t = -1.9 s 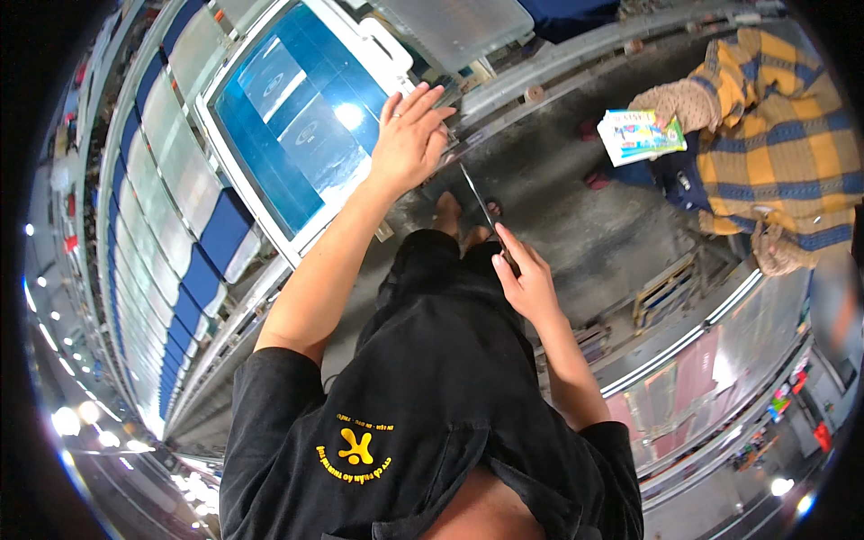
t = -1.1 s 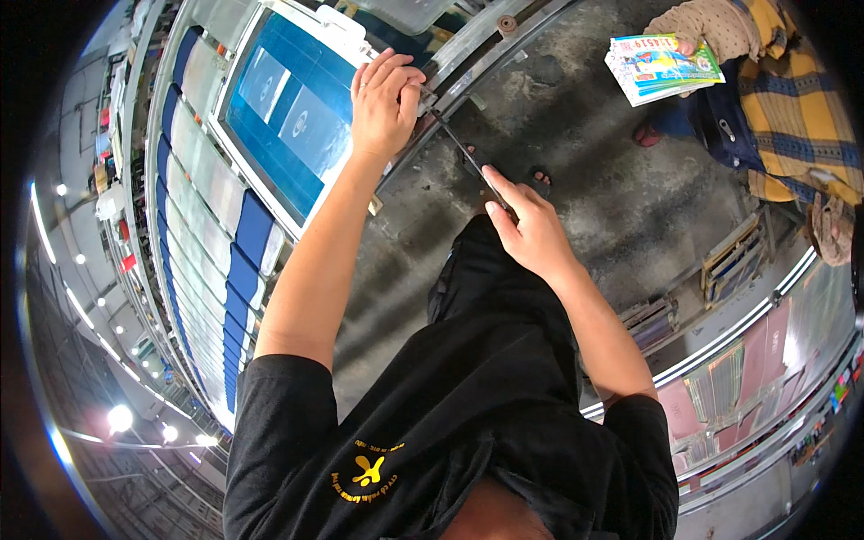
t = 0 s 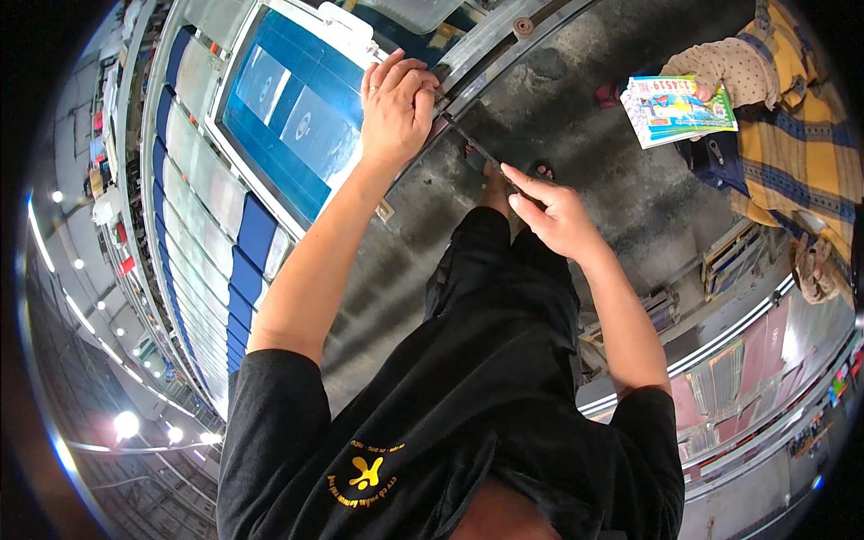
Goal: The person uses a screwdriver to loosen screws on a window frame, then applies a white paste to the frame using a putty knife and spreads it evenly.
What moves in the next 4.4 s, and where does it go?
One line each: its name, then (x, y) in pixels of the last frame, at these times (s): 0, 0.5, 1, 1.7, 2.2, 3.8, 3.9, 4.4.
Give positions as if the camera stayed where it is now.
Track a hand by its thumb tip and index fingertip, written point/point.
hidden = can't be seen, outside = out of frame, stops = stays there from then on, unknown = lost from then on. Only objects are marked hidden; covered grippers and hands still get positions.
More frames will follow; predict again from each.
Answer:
aluminium screen-printing frame with blue mesh: (305, 112) (305, 112) (305, 112) (278, 116) (328, 85) (352, 93) stops
orange-handled screwdriver: (489, 159) (511, 180) (513, 62) (363, 4) outside outside stops
left hand: (424, 86)/(432, 82) (428, 86)/(436, 81) (293, 142)/(275, 130) (276, 201)/(286, 205) (312, 156)/(313, 161) (405, 100)/(369, 80) (410, 98)/(373, 76) (398, 104)/(362, 89)
right hand: (514, 202)/(506, 170) (518, 198)/(504, 170) (493, 89)/(497, 81) outside outside outside stops

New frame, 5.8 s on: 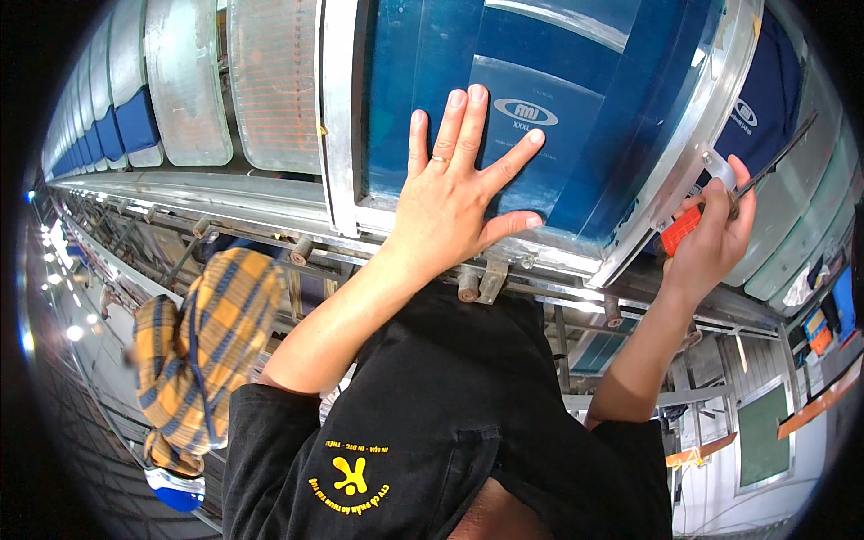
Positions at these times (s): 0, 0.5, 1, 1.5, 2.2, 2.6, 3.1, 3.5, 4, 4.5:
aluminium screen-printing frame with blue mesh: (527, 103) (527, 109) (526, 108) (523, 102) (529, 102) (528, 101) (538, 69) (537, 60) (538, 65) (530, 81)
orange-handled screwdriver: (738, 193) (736, 190) (734, 194) (734, 192) (735, 191) (723, 192) (724, 165) (719, 156) (738, 176) (728, 194)
left hand: (536, 226)/(539, 142) (537, 220)/(541, 138) (562, 221)/(569, 128) unknown
right hand: (719, 180)/(729, 159) (716, 175)/(727, 155) (713, 176)/(725, 158) (712, 177)/(725, 159) (715, 179)/(726, 161) (709, 177)/(723, 158) (697, 158)/(712, 140) (695, 152)/(712, 133) (717, 162)/(731, 144) (717, 180)/(734, 163)

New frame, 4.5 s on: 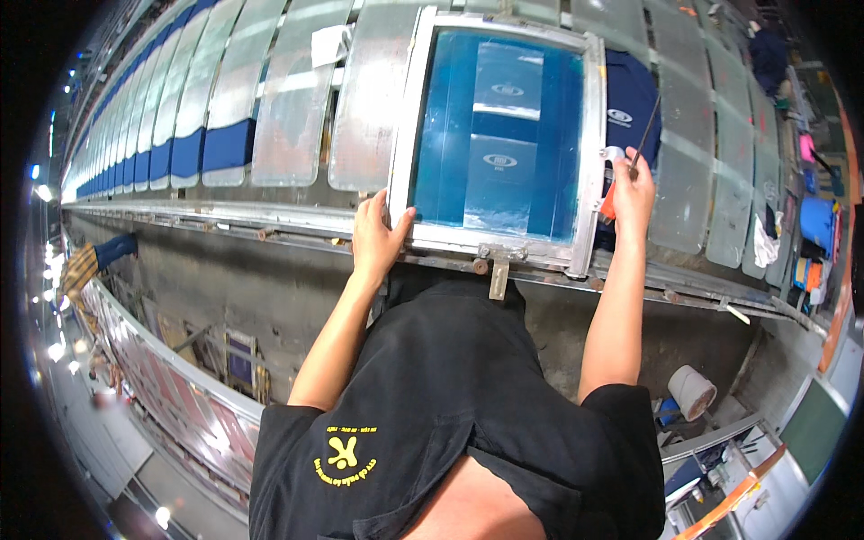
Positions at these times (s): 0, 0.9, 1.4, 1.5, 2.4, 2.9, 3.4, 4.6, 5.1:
orange-handled screwdriver: (632, 165) (553, 331) (561, 314) (560, 313) (551, 326) (552, 331) (551, 331) (405, 306) (401, 310)
left hand: (410, 211)/(385, 193) (555, 282)/(561, 238) (562, 261)/(567, 231) (562, 262)/(569, 232) (561, 260)/(567, 230) (562, 262)/(567, 232) (563, 264)/(569, 236) (409, 182)/(397, 188) (408, 184)/(395, 187)
right hand: (618, 158)/(628, 148) (549, 338)/(558, 321) (557, 330)/(564, 312) (554, 332)/(559, 313) (552, 326)/(555, 305) (557, 327)/(551, 308) (557, 327)/(547, 309) (401, 312)/(407, 292) (398, 310)/(399, 290)

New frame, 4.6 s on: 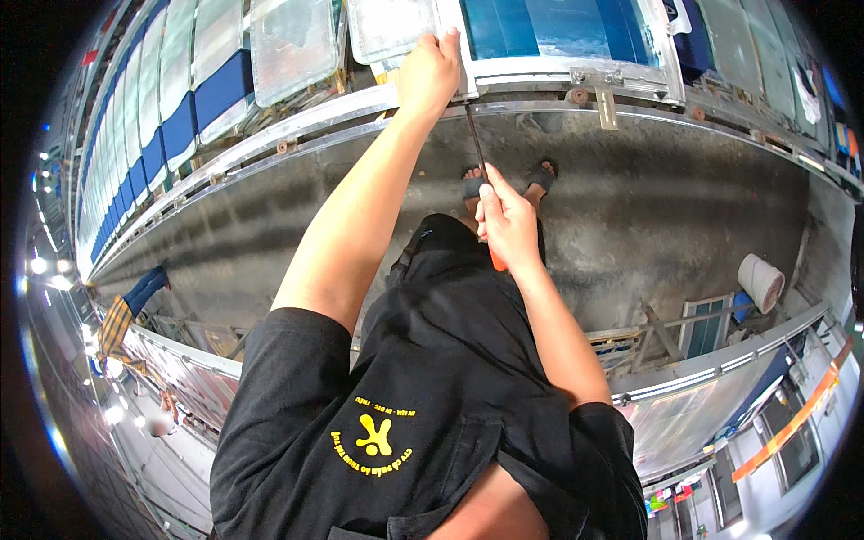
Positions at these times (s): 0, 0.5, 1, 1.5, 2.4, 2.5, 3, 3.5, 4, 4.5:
aluminium screen-printing frame with blue mesh: (560, 30) (560, 30) (560, 30) outside outside outside outside outside outside outside
orange-handled screwdriver: (485, 182) (480, 189) (481, 197) (705, 103) (690, 11) (686, 10) (666, 6) (665, 3) stops
left hand: (455, 32)/(438, 52) (455, 32)/(437, 51) (447, 41)/(427, 58) (449, 31)/(418, 30) (459, 4)/(436, 9) (455, 9)/(429, 12) (451, 3)/outside outside (613, 36)/outside (606, 38)/outside
right hand: (483, 188)/(482, 167) (478, 187)/(471, 166) (478, 191)/(464, 175) (698, 90)/(695, 73) (677, 5)/outside (674, 7)/outside (661, 3)/outside stops

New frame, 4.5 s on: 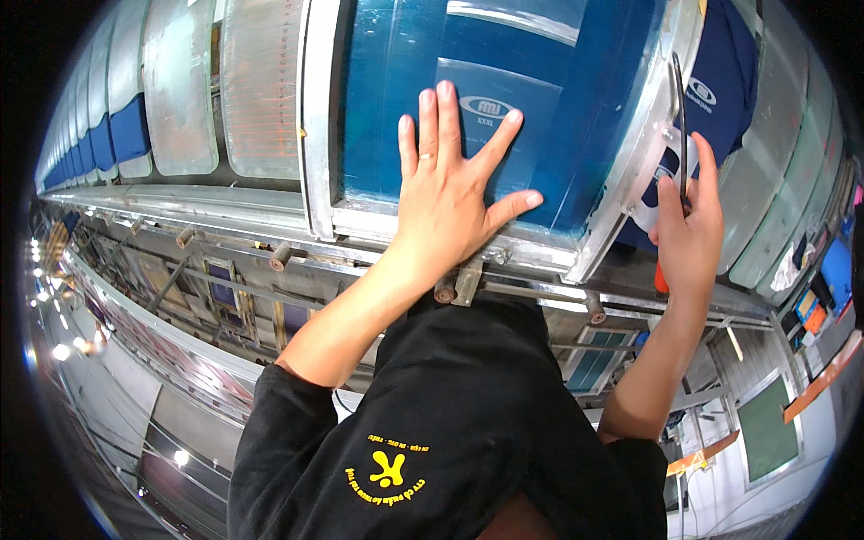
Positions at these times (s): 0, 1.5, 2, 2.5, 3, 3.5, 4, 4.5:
aluminium screen-printing frame with blue mesh: (491, 100) (492, 99) (497, 95) (509, 51) (522, 62) stops
orange-handled screwdriver: (682, 175) (680, 169) (683, 168) (660, 273) (628, 353) (696, 399) (762, 389) (769, 395)
left hand: (536, 203)/(520, 120) (534, 217)/(523, 124) (537, 214)/(521, 126) (514, 179)/(507, 106) (481, 132)/(471, 98) (630, 375)/(645, 346) (683, 360)/(696, 332) (708, 349)/(719, 326)
right hand: (667, 180)/(692, 140) (671, 184)/(698, 141) (671, 183)/(695, 138) (656, 165)/(688, 132) (635, 320)/(630, 308) (678, 380)/(697, 353) (740, 378)/(757, 358) (762, 382)/(769, 376)

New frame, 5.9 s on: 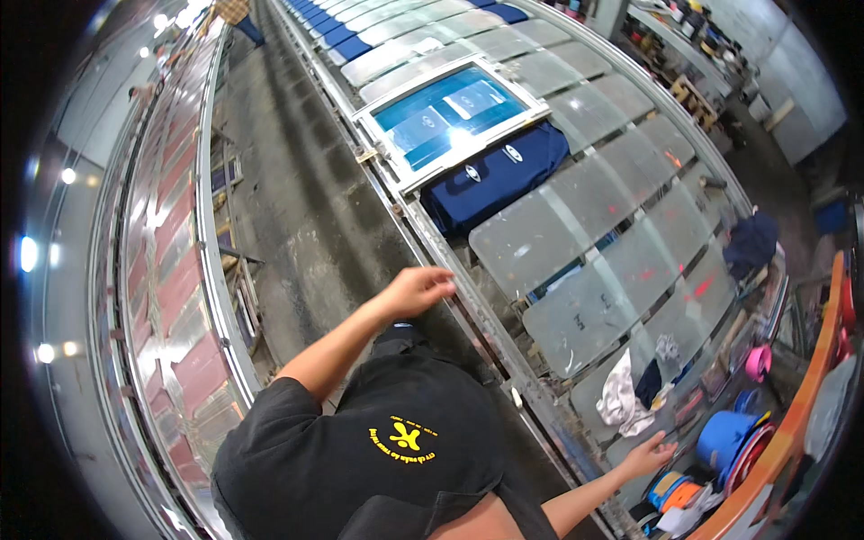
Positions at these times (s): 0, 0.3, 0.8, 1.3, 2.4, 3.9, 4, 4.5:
aluminium screen-printing frame with blue mesh: (450, 117) (450, 117) (457, 132) (463, 99) outside outside outside outside
left hand: (452, 297)/(453, 285) (379, 155)/(380, 151) (398, 120)/(389, 131) (385, 99)/(387, 126) (408, 537)/(402, 535) outside outside outside
right hand: (659, 429)/(674, 437) (573, 354)/(586, 339) (444, 199)/(444, 210) (441, 184)/(465, 189) (250, 518)/(257, 521) outside outside outside

